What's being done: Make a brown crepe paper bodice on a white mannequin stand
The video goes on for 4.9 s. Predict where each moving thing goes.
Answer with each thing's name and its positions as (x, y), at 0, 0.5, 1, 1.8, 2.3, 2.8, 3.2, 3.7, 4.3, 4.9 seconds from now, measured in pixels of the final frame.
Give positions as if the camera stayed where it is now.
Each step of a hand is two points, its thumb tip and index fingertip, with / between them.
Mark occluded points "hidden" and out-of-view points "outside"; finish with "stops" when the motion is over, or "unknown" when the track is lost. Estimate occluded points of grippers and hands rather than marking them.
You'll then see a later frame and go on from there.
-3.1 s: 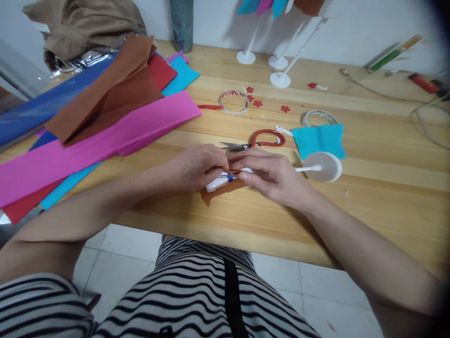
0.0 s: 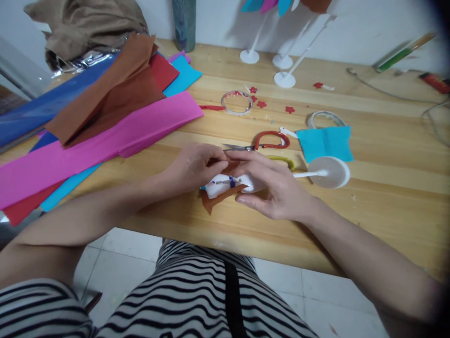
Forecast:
small brown crepe paper piece: (222, 186) (228, 174) (226, 174) (228, 175) stops
left hand: (220, 163)/(221, 174) (225, 220)/(229, 185) (223, 184)/(215, 191) (224, 184)/(213, 192) (223, 183)/(212, 190) (223, 183)/(212, 190) (224, 192)/(238, 188) (224, 192)/(232, 187) (222, 191)/(238, 188) (224, 193)/(231, 192)
right hand: (234, 198)/(231, 183) (238, 179)/(242, 187) (237, 187)/(244, 192) (234, 188)/(245, 197) (237, 184)/(243, 190) (246, 187)/(240, 192) (243, 185)/(236, 193) (243, 186)/(233, 191) (238, 173)/(235, 158) (236, 180)/(236, 189)

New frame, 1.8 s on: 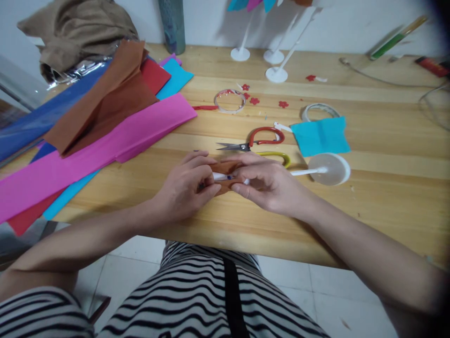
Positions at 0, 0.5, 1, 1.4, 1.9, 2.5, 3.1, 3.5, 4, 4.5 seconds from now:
white mannequin stand: (245, 177) (245, 178) (246, 179) (244, 179) (245, 180) (244, 182) (242, 180) (242, 178) (242, 176) (267, 176)
small brown crepe paper piece: (223, 175) (222, 175) (222, 175) (223, 174) (225, 176) (225, 174) (223, 176) (220, 178) (222, 181) (243, 182)
left hand: (220, 183)/(209, 192) (219, 183)/(208, 190) (219, 182)/(208, 190) (220, 191)/(233, 186) (220, 191)/(228, 185) (218, 190)/(233, 186) (220, 192)/(227, 191) (219, 182)/(215, 178) (223, 170)/(218, 178) (249, 165)/(243, 176)
right hand: (229, 187)/(241, 195) (233, 183)/(238, 188) (241, 185)/(235, 190) (238, 183)/(232, 191) (238, 184)/(229, 190) (232, 172)/(229, 157) (231, 179)/(231, 187) (231, 177)/(231, 185) (232, 185)/(230, 181) (256, 185)/(254, 179)

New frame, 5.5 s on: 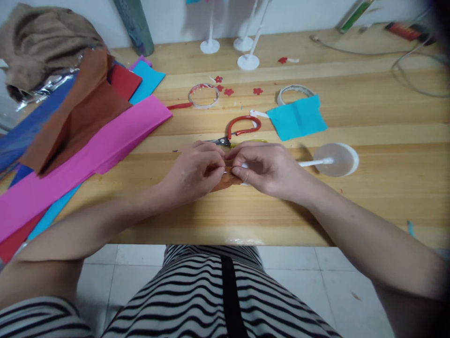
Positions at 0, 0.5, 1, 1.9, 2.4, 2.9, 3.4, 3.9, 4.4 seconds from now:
white mannequin stand: (244, 169) (245, 170) (244, 170) (248, 174) (260, 163) (284, 75) (255, 98) (239, 98) (273, 150)
small brown crepe paper piece: (224, 176) (226, 175) (226, 173) (219, 179) (222, 162) hidden outside outside hidden
left hand: (223, 166)/(221, 178) (222, 169)/(219, 178) (223, 169)/(221, 175) (211, 136)/(208, 140) (191, 108)/(187, 114) unknown
right hand: (232, 169)/(240, 176) (228, 170)/(238, 175) (227, 172)/(235, 171) (237, 186)/(233, 182) (245, 174)/(243, 166) unknown

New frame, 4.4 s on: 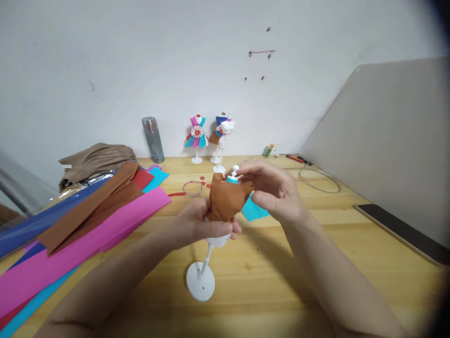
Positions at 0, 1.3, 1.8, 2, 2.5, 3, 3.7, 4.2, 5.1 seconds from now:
white mannequin stand: (219, 235) (211, 227) (208, 225) (209, 224) (208, 221) (208, 220) (212, 226) (216, 226) (205, 208)
small brown crepe paper piece: (228, 198) (221, 193) (220, 190) (219, 190) (216, 185) (214, 184) (217, 190) (219, 190) (223, 198)
left hand: (236, 227)/(236, 224) (227, 218)/(228, 218) (223, 210)/(226, 215) (223, 208)/(226, 213) (222, 202)/(226, 211) (221, 201)/(225, 210) (225, 216)/(229, 213) (232, 214)/(233, 214) (225, 215)/(221, 207)
right hand: (249, 195)/(235, 175) (235, 187)/(243, 194) (235, 186)/(240, 192) (237, 185)/(237, 191) (233, 184)/(225, 177) (230, 188)/(233, 197) (238, 191)/(239, 188) (245, 184)/(243, 190) (240, 199)/(249, 204)

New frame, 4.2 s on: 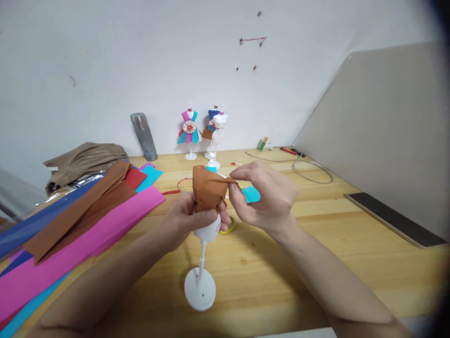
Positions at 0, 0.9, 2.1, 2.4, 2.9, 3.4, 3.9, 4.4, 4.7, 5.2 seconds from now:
white mannequin stand: (207, 226) (196, 207) (193, 221) (195, 219) (193, 209) (193, 204) (185, 200) (185, 205) (190, 207) (191, 209)
small brown crepe paper piece: (210, 188) (213, 196) (209, 188) (208, 187) (204, 184) (209, 185) (209, 185) (208, 190) (206, 188) (209, 192)
left hand: (222, 213)/(225, 212) (217, 214)/(214, 205) (224, 218)/(217, 211) (222, 211)/(214, 211) (221, 204)/(211, 204) (215, 204)/(205, 201) (195, 190)/(195, 194) (198, 192)/(196, 201) (210, 200)/(207, 192) (216, 204)/(216, 185)
right hand: (236, 181)/(233, 187) (230, 197)/(239, 203) (232, 186)/(227, 189) (229, 183)/(226, 191) (225, 184)/(221, 190) (222, 190)/(222, 191) (219, 191)/(223, 197) (222, 188)/(216, 196) (221, 192)/(213, 193) (221, 189)/(212, 183)

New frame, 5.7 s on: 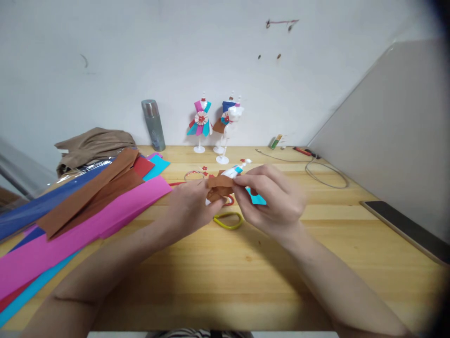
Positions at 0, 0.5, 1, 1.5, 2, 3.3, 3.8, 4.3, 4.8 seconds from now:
white mannequin stand: (202, 202) (201, 201) (202, 202) (202, 203) (207, 210) (207, 204) (207, 197) (213, 198) (210, 201)
small brown crepe paper piece: (220, 186) (221, 184) (221, 185) (222, 186) (223, 184) (214, 175) (208, 171) (213, 173) (211, 177)
left hand: (221, 196)/(222, 188) (229, 198)/(231, 179) (229, 202)/(221, 200) (230, 204)/(223, 202) (232, 205)/(223, 204) (226, 193)/(224, 191) (221, 179)/(217, 170) (195, 175)/(198, 156) (187, 163)/(196, 163)
right hand: (238, 181)/(230, 189) (242, 180)/(231, 177) (243, 182)/(239, 186) (244, 181)/(244, 190) (240, 177)/(236, 183) (238, 174)/(238, 173) (204, 197)/(205, 183) (205, 206)/(202, 189) (204, 209)/(199, 189)

